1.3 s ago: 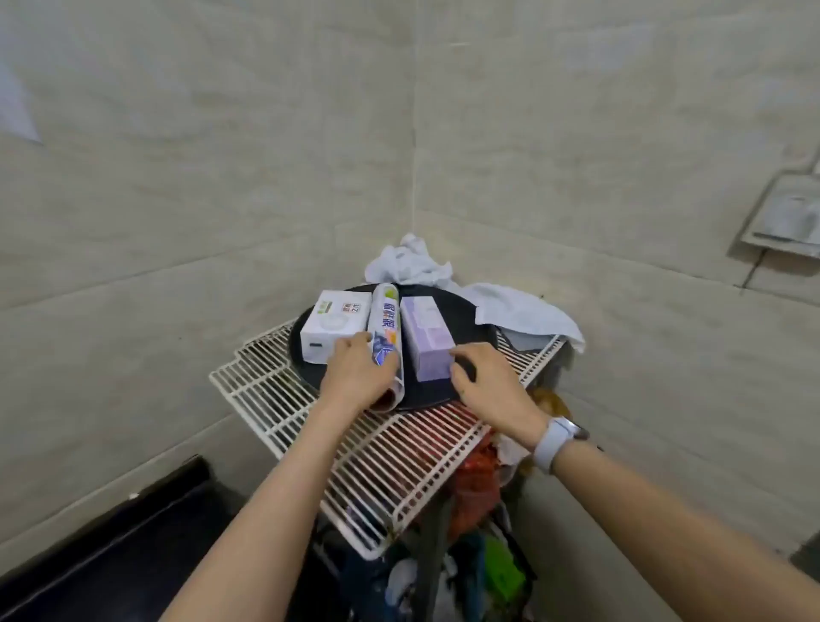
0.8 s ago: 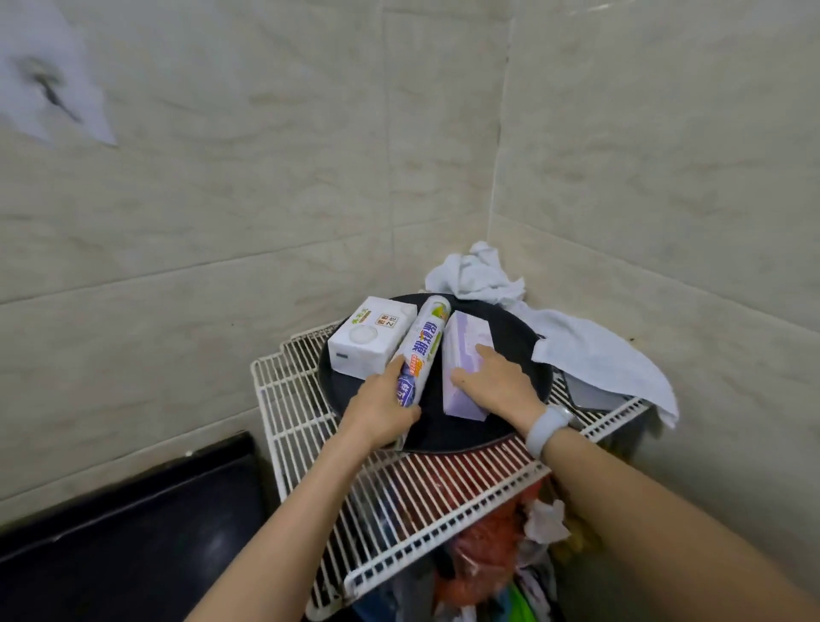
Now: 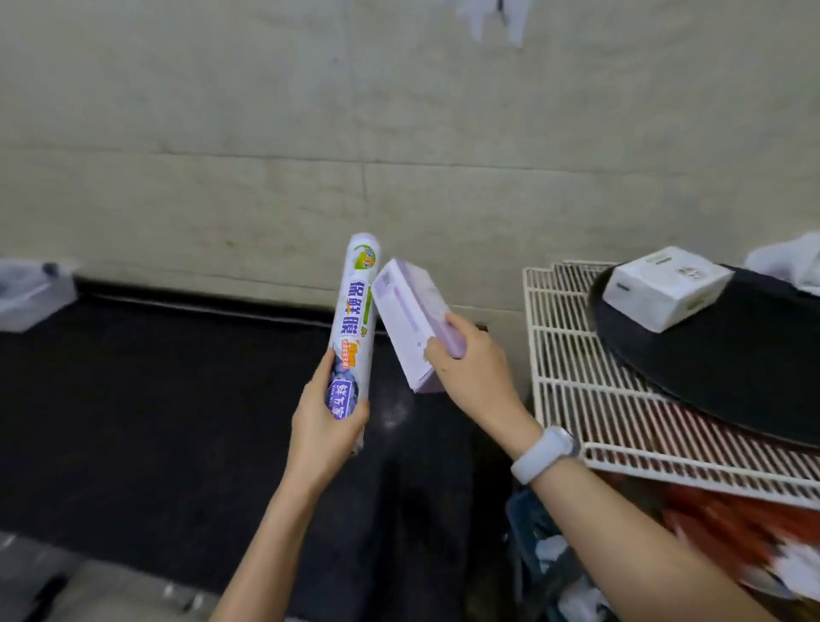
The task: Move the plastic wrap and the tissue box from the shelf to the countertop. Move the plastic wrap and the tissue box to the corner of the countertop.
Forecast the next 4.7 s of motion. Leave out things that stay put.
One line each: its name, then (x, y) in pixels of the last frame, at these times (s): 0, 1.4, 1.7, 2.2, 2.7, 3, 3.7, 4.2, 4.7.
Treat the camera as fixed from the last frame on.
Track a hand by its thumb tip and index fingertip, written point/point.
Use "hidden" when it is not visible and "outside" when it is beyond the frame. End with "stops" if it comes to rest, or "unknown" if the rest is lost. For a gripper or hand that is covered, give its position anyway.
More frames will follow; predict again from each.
plastic wrap roll: (352, 333) (261, 380) (261, 380) (261, 380) (261, 380) (261, 380) (271, 388) (157, 472) outside
printed plastic wrap packaging: (352, 333) (261, 380) (261, 380) (261, 380) (261, 380) (261, 380) (271, 388) (157, 472) outside
long purple and white box: (416, 323) (297, 374) (297, 374) (297, 374) (297, 374) (297, 374) (288, 384) (221, 459) outside
full white tissue pack: (666, 287) (666, 287) (669, 286) (690, 304) (441, 278) (350, 382) (360, 408) (360, 408) hidden
left hand: (367, 398)/(332, 344) (422, 277)/(425, 261) (582, 288)/(580, 269) (611, 321)/(603, 293) (398, 318)/(401, 306) (262, 403)/(266, 394) (269, 439)/(244, 413) (166, 541)/(127, 502) outside
right hand: (429, 338)/(444, 309) (469, 263)/(463, 262) (610, 259)/(622, 249) (674, 307)/(706, 275) (433, 266)/(448, 245) (333, 388)/(351, 360) (266, 407)/(302, 372) (230, 476)/(246, 441) outside

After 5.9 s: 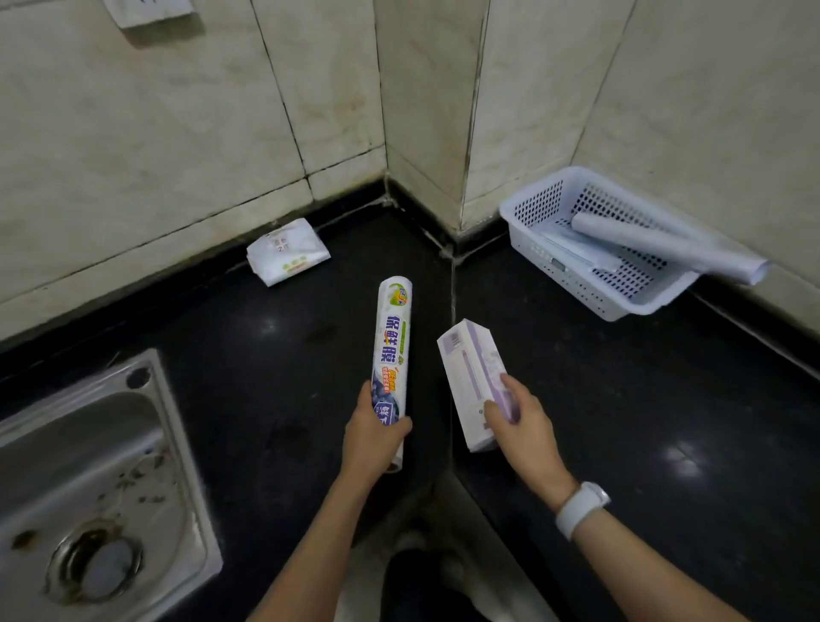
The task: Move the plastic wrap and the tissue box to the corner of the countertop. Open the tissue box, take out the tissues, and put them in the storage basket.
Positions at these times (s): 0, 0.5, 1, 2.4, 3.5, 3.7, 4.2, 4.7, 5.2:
plastic wrap roll: (391, 365) (393, 298) stops
printed plastic wrap packaging: (391, 365) (393, 298) stops
long purple and white box: (475, 382) (470, 322) (480, 324) (526, 323) (517, 327) (515, 327) (520, 336) (486, 262) (488, 247)
folded white bundle of sheets: hidden hidden hidden hidden (523, 329) (522, 330) (529, 337) (533, 321) (536, 307)
left hand: (410, 418)/(372, 376) (409, 350)/(374, 321) (493, 360)/(493, 291) (529, 358)/(523, 301) (519, 357)/(516, 297) (518, 360)/(522, 308) (532, 364)/(523, 313) (520, 309)/(551, 295) (504, 300)/(544, 271)
right hand: (486, 401)/(500, 368) (474, 335)/(495, 314) (522, 303)/(506, 316) (570, 345)/(561, 310) (548, 346)/(531, 332) (542, 339)/(534, 304) (531, 331)/(538, 317) (571, 305)/(556, 291) (558, 300)/(540, 290)

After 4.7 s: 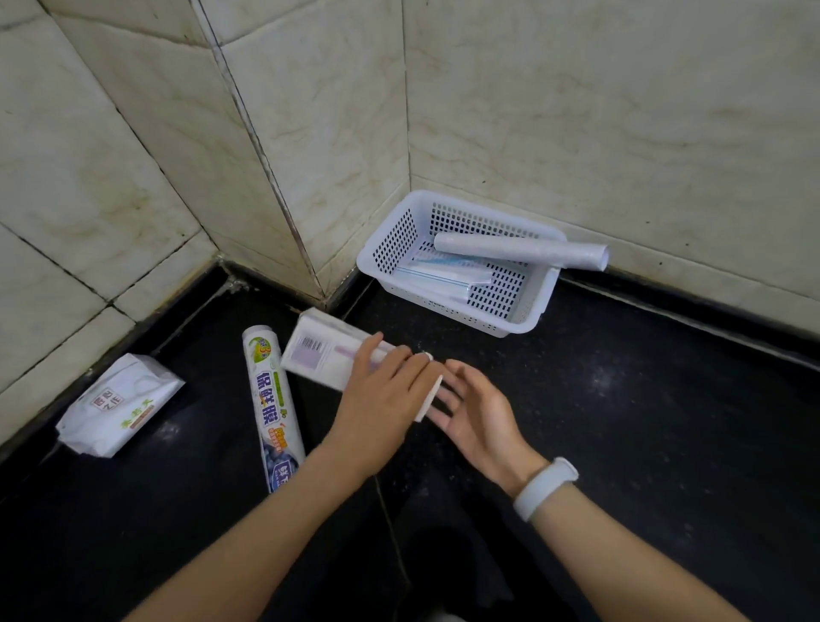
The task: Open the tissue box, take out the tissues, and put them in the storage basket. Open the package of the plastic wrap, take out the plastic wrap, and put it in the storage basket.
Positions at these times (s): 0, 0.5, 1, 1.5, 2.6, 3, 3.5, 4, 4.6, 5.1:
plastic wrap roll: (273, 413) (273, 413) (273, 413) (273, 413) (278, 419) (279, 420) (335, 422) (358, 416) (390, 385) (392, 356)
printed plastic wrap packaging: (273, 413) (273, 413) (273, 413) (273, 413) (278, 418) (279, 420) (338, 422) (375, 414) (393, 385) (418, 409)
long purple and white box: (352, 363) (351, 335) (347, 371) (372, 374) (372, 365) stops
folded white bundle of sheets: (430, 393) (428, 373) (456, 375) (454, 264) (425, 282) stops
left hand: (410, 399)/(435, 371) (391, 385)/(420, 338) (412, 380)/(401, 326) (430, 380)/(414, 327) (306, 423)/(256, 390) (294, 432)/(265, 388) (337, 455)/(348, 379) (357, 437)/(355, 390) (398, 431)/(374, 369) (383, 420)/(379, 388)
right hand: (459, 366)/(440, 355) (445, 363)/(425, 354) (475, 380)/(470, 371) (473, 268)/(475, 264) (379, 397)/(356, 370) (352, 376)/(345, 363) (414, 357)/(407, 342) (443, 368)/(434, 365) (476, 350)/(468, 338) (483, 315)/(477, 313)

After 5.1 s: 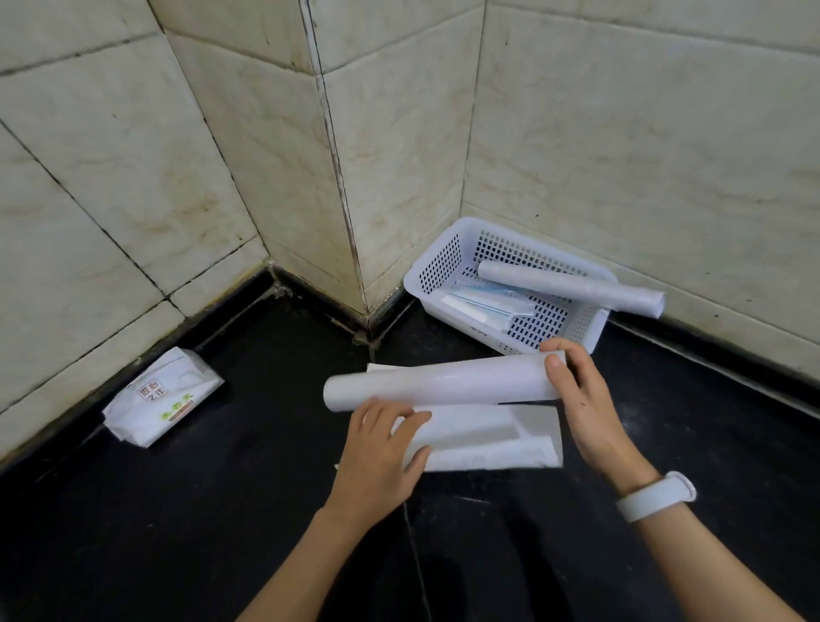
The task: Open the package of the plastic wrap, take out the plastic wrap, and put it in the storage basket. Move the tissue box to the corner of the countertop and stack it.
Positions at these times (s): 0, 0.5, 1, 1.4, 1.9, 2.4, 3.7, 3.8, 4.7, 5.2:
plastic wrap roll: (443, 383) (521, 292) (523, 293) (509, 277) stops
printed plastic wrap packaging: (459, 439) (474, 468) stops
full white tissue pack: hidden hidden hidden hidden outside outside outside hidden outside (325, 513)
left hand: (425, 446)/(424, 413) (437, 362)/(430, 320) (491, 352)/(485, 314) (491, 348)/(486, 313) outside/(706, 603) outside outside unknown
right hand: (544, 353)/(538, 350) (599, 304)/(601, 303) (578, 315)/(588, 294) (593, 354)/(609, 314) outside outside outside outside outside (372, 461)/(382, 430)

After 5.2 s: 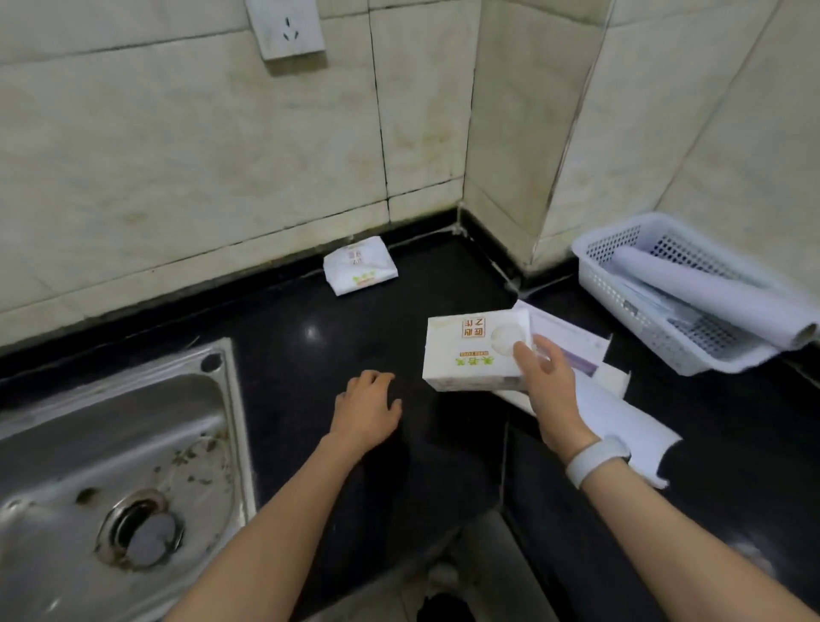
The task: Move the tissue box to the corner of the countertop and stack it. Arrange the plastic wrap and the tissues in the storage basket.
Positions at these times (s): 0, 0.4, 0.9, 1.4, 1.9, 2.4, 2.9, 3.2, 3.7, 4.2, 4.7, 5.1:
full white tissue pack: (477, 349) (437, 248) (421, 225) (420, 215) (420, 215) (420, 215) (420, 215) (420, 215) (423, 230) (427, 251) stops
flattened white tissue pack: (359, 265) (359, 265) (359, 265) (359, 265) (359, 269) (363, 234) (432, 225) (431, 224) (422, 216) stops
left hand: (399, 397)/(390, 368) (416, 342)/(393, 309) (418, 341)/(392, 310) (411, 336)/(391, 310) (336, 269)/(318, 280) (338, 245)/(338, 250) (408, 235)/(405, 240) (415, 244)/(404, 262) (405, 231)/(394, 221) (429, 260)/(423, 253) (626, 293)/(629, 288) (656, 324)/(654, 312)
right hand: (515, 343)/(525, 334) (463, 245)/(475, 248) (428, 273)/(434, 243) (448, 293)/(447, 278) (436, 360)/(442, 315) (436, 359)/(442, 314) (439, 351)/(442, 317) (459, 252)/(473, 233) (440, 234)/(449, 212) (480, 255)/(472, 252) (706, 325)/(685, 315) (751, 327)/(757, 294)

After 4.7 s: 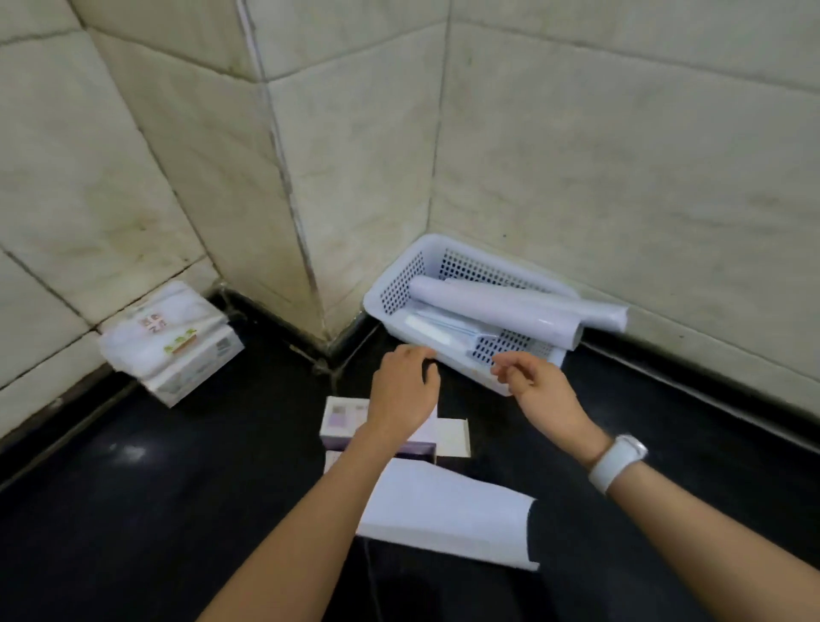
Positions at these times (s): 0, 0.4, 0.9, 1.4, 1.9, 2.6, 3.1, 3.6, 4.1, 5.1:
plastic wrap roll: (495, 309) (488, 310) (507, 259) (513, 281) stops
folded white bundle of sheets: (436, 333) (436, 333) (436, 333) (436, 333) (436, 333) (435, 326) (432, 337) (437, 334) (458, 331) (458, 331)
clear blue-striped zip bags: (451, 322) (451, 322) (451, 322) (451, 322) (451, 322) (452, 330) (445, 331) (454, 327) (457, 301) (444, 322)
thin clear film roll: (564, 307) (564, 307) (564, 307) (564, 307) (533, 299) (530, 308) stops
left hand: (429, 361)/(430, 348) (468, 368)/(463, 351) (478, 354)/(470, 347) (479, 353)/(473, 329) (481, 353)/(469, 328) (447, 333)/(444, 320) (439, 337)/(436, 347) (441, 334)/(432, 346) (470, 277)/(470, 281) (455, 308)/(450, 304)
right hand: (508, 369)/(488, 364) (540, 339)/(533, 305) (568, 289)/(566, 249) (565, 293)/(565, 274) (539, 327)/(520, 295) (490, 370)/(464, 350) (468, 349)/(475, 320) (485, 336)/(485, 339) (494, 326)/(503, 333) (463, 337)/(460, 316)

